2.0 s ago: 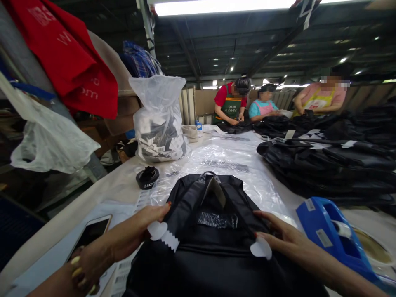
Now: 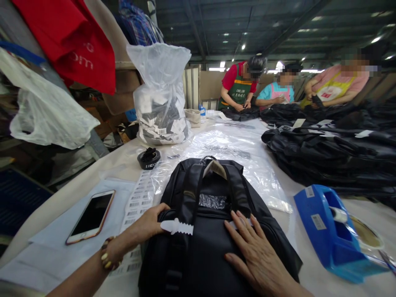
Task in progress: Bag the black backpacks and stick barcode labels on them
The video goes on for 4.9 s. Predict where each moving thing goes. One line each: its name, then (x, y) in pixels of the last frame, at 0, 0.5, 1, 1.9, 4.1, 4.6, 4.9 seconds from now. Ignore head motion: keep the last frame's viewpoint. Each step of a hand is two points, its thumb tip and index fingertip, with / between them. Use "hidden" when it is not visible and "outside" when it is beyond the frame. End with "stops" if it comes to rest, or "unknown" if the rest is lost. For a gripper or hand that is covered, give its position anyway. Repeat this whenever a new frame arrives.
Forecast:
black backpack: (210, 227) (211, 237) (212, 234) (216, 206) (217, 200) stops
white paper hang tags: (215, 169) (215, 169) (215, 169) (215, 169) (224, 157) (205, 159) (201, 155)
left hand: (171, 229)/(172, 217) (190, 223)/(191, 192) (184, 240)/(198, 217) (205, 188)/(198, 195) (224, 167)/(221, 170) (206, 150)/(207, 155) (204, 153)/(201, 152)
right hand: (227, 255)/(223, 223) (228, 257)/(223, 226) (244, 256)/(231, 232) (212, 223)/(210, 228) unknown

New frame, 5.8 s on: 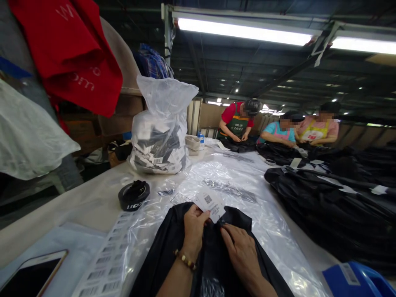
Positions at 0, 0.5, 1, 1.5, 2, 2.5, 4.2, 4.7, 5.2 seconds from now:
black backpack: (212, 264) (217, 262) (215, 257) (215, 257) (215, 266) (215, 271) (220, 271) (226, 272) (232, 227)
white paper hang tags: (210, 205) (219, 209) (215, 219) (218, 225) (213, 243) (208, 238) (203, 238) (209, 240) (221, 234)
left hand: (210, 212)/(208, 208) (220, 215)/(220, 213) (218, 218)/(212, 213) (214, 218)/(211, 216) (210, 217)/(211, 204) (205, 216)/(209, 204) (220, 209)/(210, 209) (222, 206)/(212, 207) (230, 205)/(220, 207)
right hand: (223, 232)/(220, 226) (227, 219)/(227, 214) (225, 222)/(230, 214) (225, 224)/(231, 215) (215, 233)/(218, 220) (211, 248)/(207, 237) unknown

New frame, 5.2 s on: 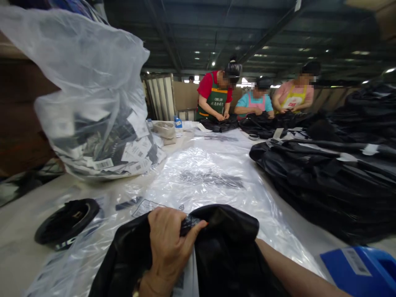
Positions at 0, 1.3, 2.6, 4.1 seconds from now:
black backpack: (201, 264) (183, 246) (188, 250) (181, 256)
white paper hang tags: (187, 276) hidden (186, 258) (186, 258)
clear plastic packing bag: (212, 179) (196, 179) (192, 180) (198, 179)
left hand: (201, 218)/(186, 225) (199, 217)/(189, 227) (199, 217)/(188, 200) (189, 211)/(186, 193)
right hand: (213, 211)/(212, 207) (217, 181)/(215, 177) (207, 166)/(210, 173) (203, 182)/(202, 182)

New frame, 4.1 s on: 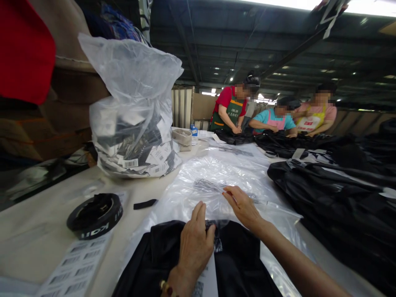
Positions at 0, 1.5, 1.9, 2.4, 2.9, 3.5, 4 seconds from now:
left hand: (207, 224)/(205, 204) (204, 218)/(207, 203) (206, 222)/(214, 219) (205, 221)/(207, 204) (198, 215)/(205, 219) (197, 216)/(201, 211) (195, 214)/(197, 218)
right hand: (225, 195)/(222, 195) (238, 194)/(234, 198) (225, 211)/(225, 217) (222, 212)/(222, 217) (261, 219)/(248, 209) (263, 216)/(265, 214) (261, 221)/(261, 221)

